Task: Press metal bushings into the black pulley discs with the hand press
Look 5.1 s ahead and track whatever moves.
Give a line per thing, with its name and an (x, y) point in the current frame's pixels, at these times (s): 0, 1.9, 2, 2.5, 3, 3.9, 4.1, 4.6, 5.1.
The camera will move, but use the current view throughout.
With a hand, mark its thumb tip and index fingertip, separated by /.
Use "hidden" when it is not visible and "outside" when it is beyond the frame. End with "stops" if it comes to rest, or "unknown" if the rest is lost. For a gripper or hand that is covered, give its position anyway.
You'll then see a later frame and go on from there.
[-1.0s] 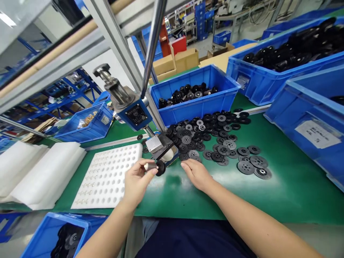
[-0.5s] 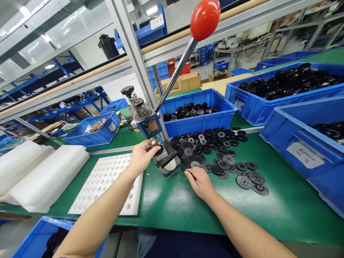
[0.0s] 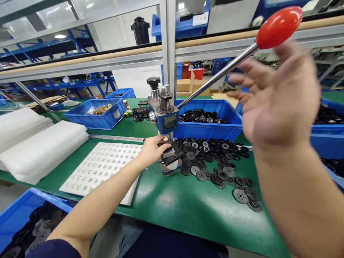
black pulley disc with metal bushing: (166, 143) (167, 142) (168, 142) (168, 142) (168, 142) (167, 142) (163, 142) (165, 181) (167, 188)
steel press lever with red knob: (235, 64) (214, 141) (213, 143) (212, 141) (210, 140) (208, 144) (210, 130) (218, 74) (218, 74)
left hand: (171, 145)/(170, 143) (172, 143)/(172, 141) (172, 144)/(172, 141) (173, 144)/(171, 143) (173, 143)/(170, 142) (173, 142)/(168, 142) (169, 143)/(165, 145) (163, 177)/(167, 181) (164, 184)/(166, 181)
right hand: (329, 18)/(273, 23) (245, 156)/(234, 148) (239, 158)/(231, 151) (236, 161)/(230, 150) (229, 155)/(218, 150) (214, 154)/(211, 152) unknown

